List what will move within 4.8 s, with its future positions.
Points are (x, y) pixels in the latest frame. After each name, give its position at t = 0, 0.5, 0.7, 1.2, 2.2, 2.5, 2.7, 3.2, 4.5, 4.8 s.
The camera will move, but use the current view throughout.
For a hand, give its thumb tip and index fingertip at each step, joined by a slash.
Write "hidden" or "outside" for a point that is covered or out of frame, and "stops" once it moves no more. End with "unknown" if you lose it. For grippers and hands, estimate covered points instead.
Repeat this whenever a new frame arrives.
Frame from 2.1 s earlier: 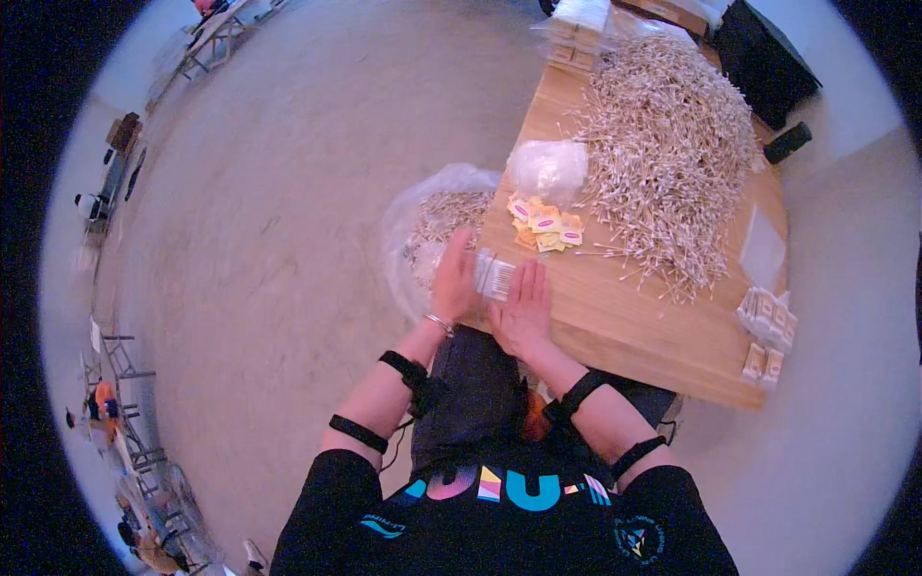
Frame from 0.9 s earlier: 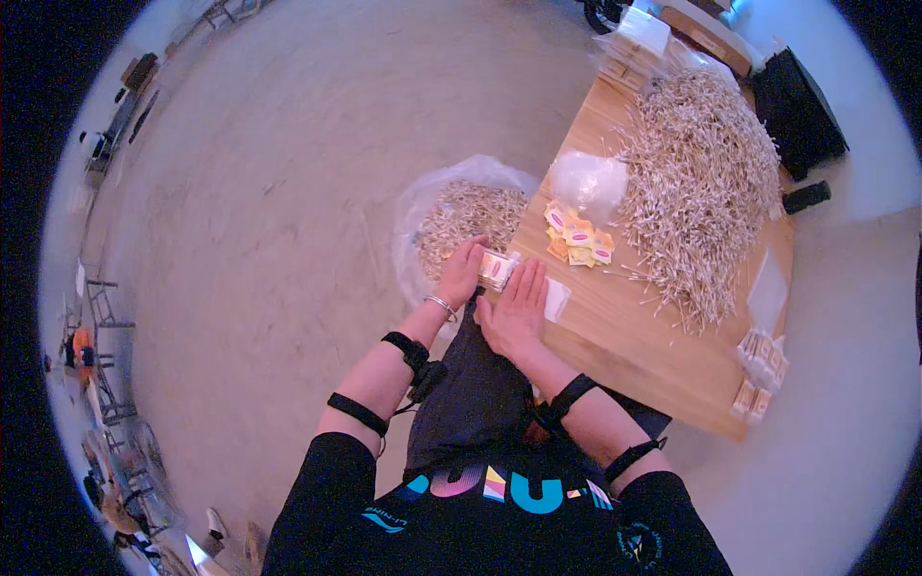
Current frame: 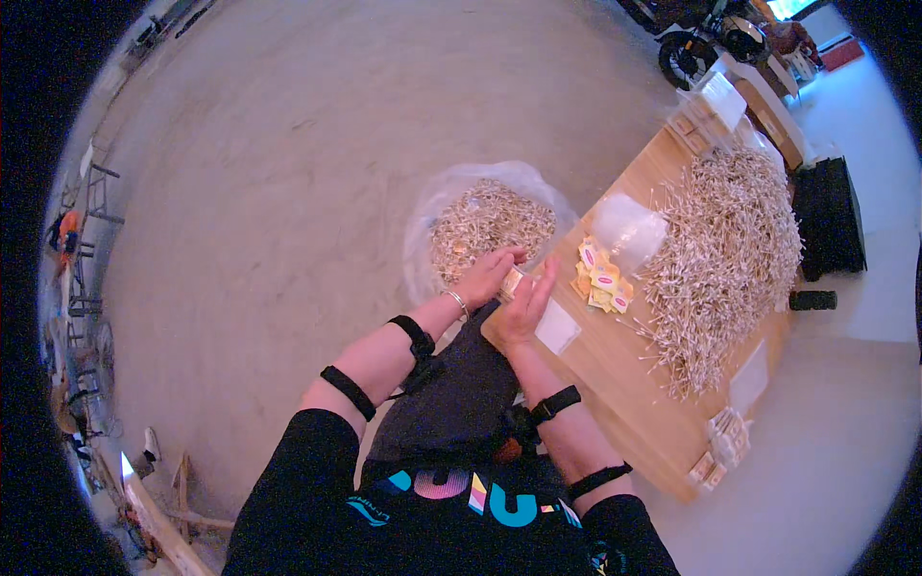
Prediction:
labeled clear packet of cotton swabs: (516, 284) (505, 279) (512, 281) (504, 276) (500, 271) (500, 272) (500, 273) (501, 275) (507, 268) (500, 262)
left hand: (511, 258)/(520, 253) (473, 254)/(474, 246) (503, 251)/(510, 243) (476, 273)/(471, 278) (508, 265)/(507, 270) (512, 279)/(505, 276) (515, 279)/(511, 273) (513, 298)/(506, 293) (520, 269)/(509, 274) (516, 263)/(504, 277)
right hand: (526, 276)/(552, 257) (532, 279)/(549, 258) (533, 279)/(551, 259) (517, 280)/(532, 255) (512, 273)/(520, 256) (514, 273)/(523, 252) stops

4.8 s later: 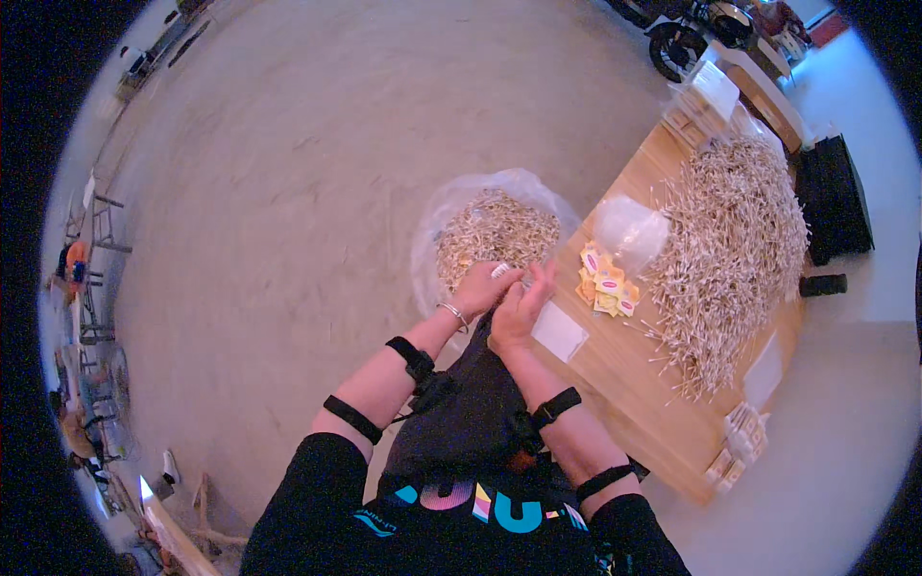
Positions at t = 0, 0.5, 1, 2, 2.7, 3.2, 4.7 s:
labeled clear packet of cotton swabs: (504, 274) (486, 254) (539, 312) (575, 387) (579, 383) (578, 383) (590, 376)
left hand: (520, 274)/(510, 288) (486, 235)/(484, 245) (563, 315)/(557, 313) (571, 402)/(580, 395) (573, 405)/(581, 393) (578, 399)/(588, 388) (577, 369)/(589, 361)
right hand: (518, 282)/(533, 264) (535, 256)/(547, 239) (577, 303)/(572, 300) (581, 391)/(583, 373) (597, 390)/(605, 388) (592, 392)/(592, 389) (603, 393)/(607, 385)

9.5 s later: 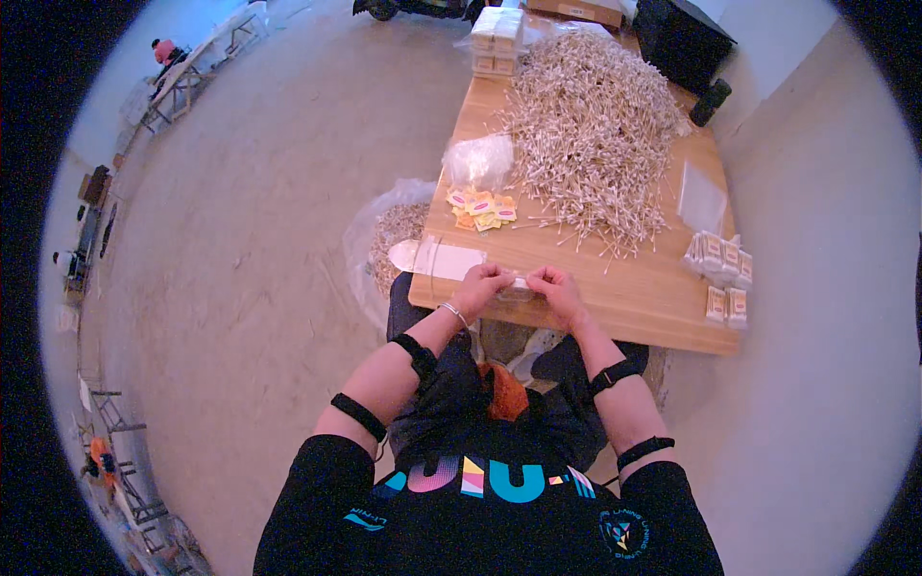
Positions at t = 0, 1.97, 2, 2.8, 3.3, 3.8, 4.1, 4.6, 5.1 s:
labeled clear packet of cotton swabs: (517, 288) (520, 296) (520, 296) (548, 287) (547, 303) (614, 258) (717, 303) stops
left hand: (513, 277)/(509, 282) (515, 288)/(504, 289) (516, 288)/(504, 289) (514, 293)/(517, 258) (550, 311)/(559, 289) (520, 300)/(517, 271) (486, 303)/(485, 289) (484, 307)/(485, 294) (493, 300)/(494, 290)
right hand: (526, 280)/(526, 281) (524, 289)/(524, 286) (524, 288)/(524, 286) (554, 265)/(548, 271) (540, 279)/(531, 280) (614, 266)/(610, 264) (695, 308)/(696, 307) (708, 313)/(705, 314) (606, 220)/(606, 218)

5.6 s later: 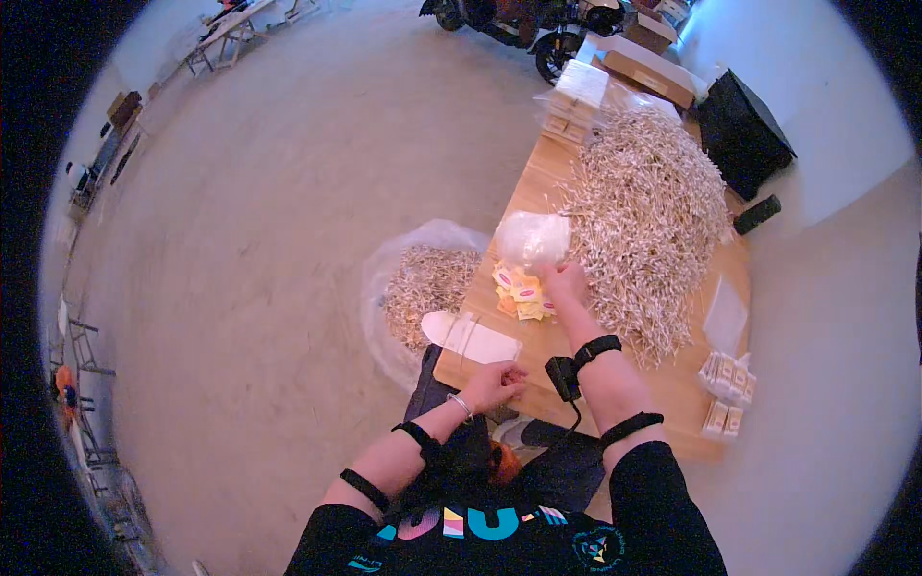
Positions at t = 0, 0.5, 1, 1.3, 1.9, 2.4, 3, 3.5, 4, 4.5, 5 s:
small empty clear plastic bag: (542, 256) (551, 257) (482, 318) (477, 322) (465, 324) (467, 320) (463, 326) (461, 303) (438, 307) (397, 293) (413, 311)
left hand: (523, 387)/(525, 375) (520, 374)/(521, 367) (474, 326)/(474, 320) (466, 328)/(469, 331) (459, 323)/(463, 320) (458, 321)/(460, 322) (456, 328)/(452, 333) (449, 323)/(440, 324) (430, 325)/(424, 326) (395, 305)/(403, 314) (426, 323)/(425, 326)
right hand: (547, 267)/(558, 275) (556, 264)/(556, 265) (478, 330)/(480, 326) (474, 331)/(478, 330) (469, 328)/(473, 327) (466, 327)/(472, 330) (478, 322)/(486, 319) (470, 321)/(478, 321) (444, 326)/(450, 324) (426, 300)/(430, 298) (447, 311)/(445, 308)

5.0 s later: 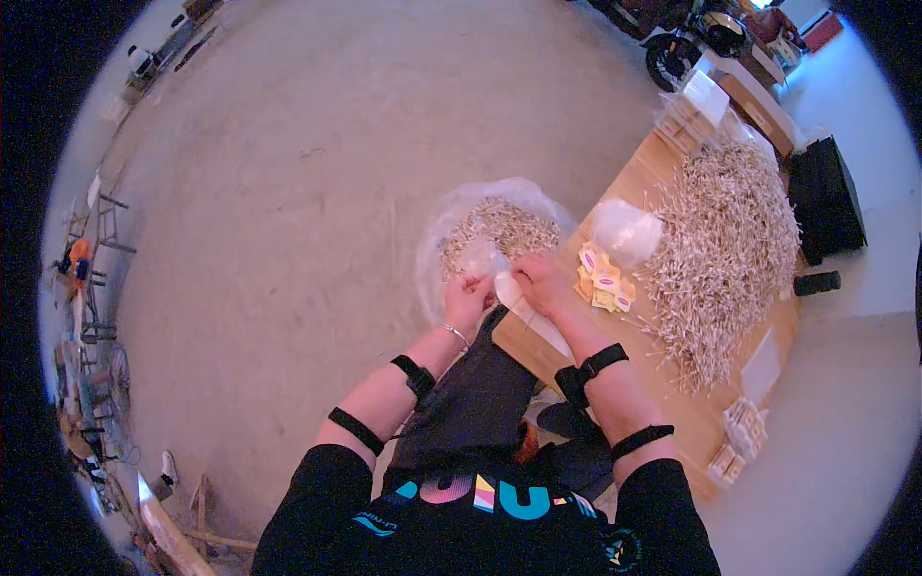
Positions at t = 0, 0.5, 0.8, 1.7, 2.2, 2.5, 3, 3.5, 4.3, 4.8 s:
small empty clear plastic bag: (486, 264) (488, 266) (496, 269) (491, 272) (500, 278) stops
bunch of loose cotton swabs: hidden hidden hidden hidden (686, 355) (647, 342) (661, 346) (646, 342) (657, 350) (622, 343)
left hand: (491, 279)/(488, 281) (502, 293)/(492, 286) (506, 300)/(495, 288) (500, 296)/(466, 274) (581, 362)/(610, 334) (604, 363)/(637, 340) (634, 342)/(654, 327) (617, 346)/(637, 329) (622, 348)/(628, 335) (595, 352)/(602, 346)
right hand: (518, 274)/(516, 270) (525, 271)/(526, 269) (527, 272)/(529, 272) (559, 290)/(561, 278) (674, 355)/(692, 348) (638, 362)/(642, 350) (654, 377)/(667, 362) (637, 360)/(654, 341) (658, 381)/(668, 372) (630, 362)/(636, 346)

